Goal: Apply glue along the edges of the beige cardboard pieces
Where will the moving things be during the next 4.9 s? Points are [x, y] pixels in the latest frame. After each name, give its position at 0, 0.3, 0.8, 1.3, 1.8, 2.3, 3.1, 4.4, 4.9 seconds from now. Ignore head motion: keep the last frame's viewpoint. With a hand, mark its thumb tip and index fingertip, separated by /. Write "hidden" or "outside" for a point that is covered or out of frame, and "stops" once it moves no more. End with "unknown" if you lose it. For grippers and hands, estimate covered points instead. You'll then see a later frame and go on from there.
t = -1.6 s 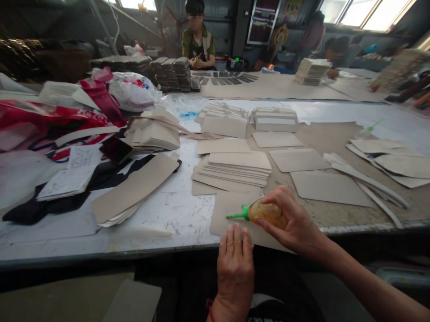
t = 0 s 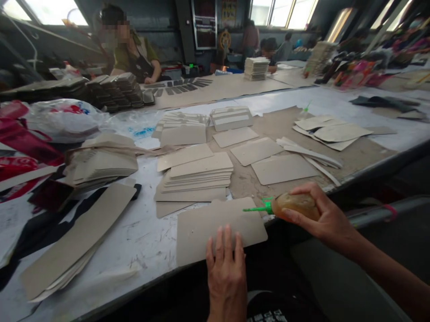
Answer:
glue bottle with green nozzle: [293, 207] [294, 208] [290, 204] [284, 207] [263, 210] [206, 230] [238, 214] [219, 223] [223, 221]
beige rounded cardboard piece: [222, 230] [222, 226] [223, 225] [222, 224] [223, 241] [220, 243] [215, 246] [212, 248] [210, 246]
left hand: [234, 251]/[237, 236] [236, 241]/[242, 225] [238, 241]/[243, 225] [239, 242]/[243, 226] [246, 251]/[248, 234] [258, 243]/[252, 228] [248, 252]/[247, 236] [249, 250]/[246, 234] unknown
right hand: [284, 209]/[292, 198] [286, 210]/[292, 199] [283, 206]/[287, 198] [278, 209]/[280, 202] [258, 214]/[262, 201] [205, 233]/[200, 226] [239, 217]/[235, 212] [219, 225]/[217, 215] unknown

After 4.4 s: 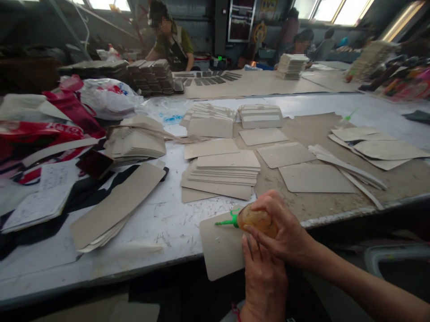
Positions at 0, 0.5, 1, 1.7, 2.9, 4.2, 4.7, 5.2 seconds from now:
glue bottle with green nozzle: [255, 220] [259, 219] [263, 219] [261, 219] [300, 210] hidden hidden [292, 207]
beige rounded cardboard piece: [236, 242] [234, 241] [232, 239] [237, 242] [242, 240] outside hidden hidden

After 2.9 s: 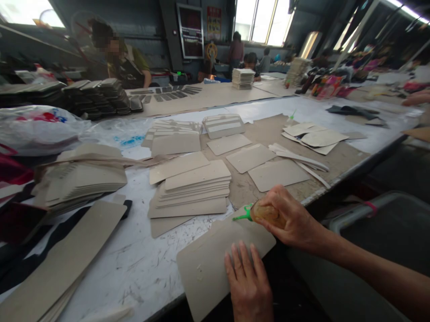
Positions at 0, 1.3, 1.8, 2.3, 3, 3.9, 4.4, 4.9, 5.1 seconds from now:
glue bottle with green nozzle: [266, 214] hidden hidden [258, 215] [291, 203] [283, 213] [238, 232] [228, 234] [225, 232]
beige rounded cardboard piece: [198, 175] [198, 175] [198, 175] [198, 175] [196, 181] [210, 225] [219, 221] stops

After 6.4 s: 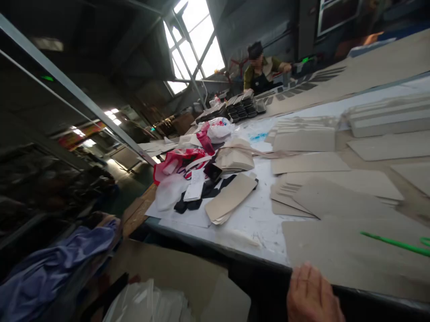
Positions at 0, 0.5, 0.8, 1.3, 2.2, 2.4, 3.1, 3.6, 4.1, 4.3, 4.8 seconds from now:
beige rounded cardboard piece: [356, 255] [350, 250] [348, 254] [346, 256] [345, 257] [351, 257] [384, 258] [379, 262] [381, 260] [379, 258] [377, 261]
left hand: [331, 292]/[333, 278] [386, 314]/[386, 284] [364, 304]/[385, 288] [376, 311]/[387, 294] [398, 291]/[400, 267] [390, 293]/[412, 285] [381, 258]/[365, 245] [390, 265]/[376, 251] [389, 267]/[377, 258] [382, 263]/[371, 251] [393, 279]/[380, 275]

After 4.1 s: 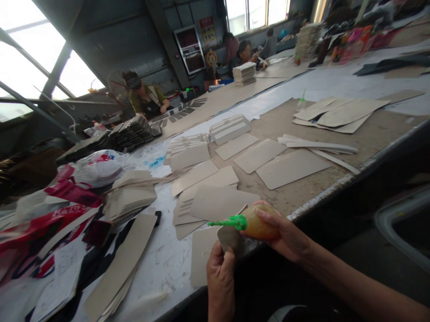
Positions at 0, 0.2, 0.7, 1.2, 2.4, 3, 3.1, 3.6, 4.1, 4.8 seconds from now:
glue bottle with green nozzle: [259, 222] [260, 221] [259, 220] [256, 218] [261, 216] [257, 208] [261, 209] [260, 216] [259, 215] [252, 213]
beige rounded cardboard piece: [226, 244] [226, 243] [228, 244] [227, 239] [228, 238] [230, 235] [231, 234] [230, 237] [231, 232] [232, 237]
left hand: [232, 244]/[233, 237] [230, 244]/[231, 233] [238, 249]/[237, 248] [235, 247]/[234, 248] [238, 247]/[237, 249] [241, 246]/[237, 247] [242, 246]/[238, 246] [237, 243]/[236, 236] [238, 228]/[231, 224] [239, 236]/[233, 231]
right hand: [259, 212]/[256, 211] [260, 213]/[257, 212] [258, 209]/[256, 210] [254, 204]/[248, 209] [260, 203]/[256, 205] [259, 196]/[252, 198] [261, 198]/[255, 200] [260, 203]/[254, 205] [257, 202]/[252, 205] [252, 199]/[247, 203]

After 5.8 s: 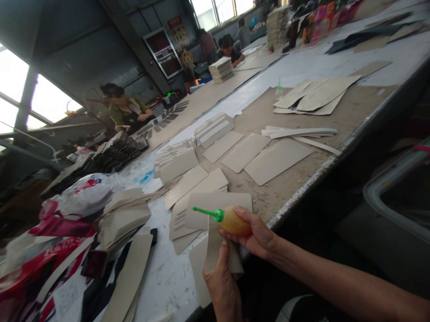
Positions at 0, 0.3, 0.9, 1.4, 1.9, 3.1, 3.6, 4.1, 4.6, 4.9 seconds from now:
glue bottle with green nozzle: [234, 221] [232, 225] [275, 199] [272, 215] [264, 222] [255, 230] [254, 226] [261, 231] [254, 237] [260, 231]
beige rounded cardboard piece: [217, 252] [215, 256] [222, 254] [222, 257] [220, 259] [220, 265] stops
left hand: [224, 239]/[211, 233] [218, 240]/[207, 236] [257, 249]/[253, 233] [245, 267]/[250, 249] [242, 271]/[248, 254] [243, 275]/[249, 257] stops
right hand: [234, 208]/[233, 211] [231, 213]/[230, 216] [271, 190]/[273, 187] [268, 220]/[267, 206] [262, 226]/[258, 217] [258, 234]/[249, 229] [258, 230]/[247, 226] [264, 234]/[252, 231] [258, 239]/[246, 239] [264, 236]/[254, 235]

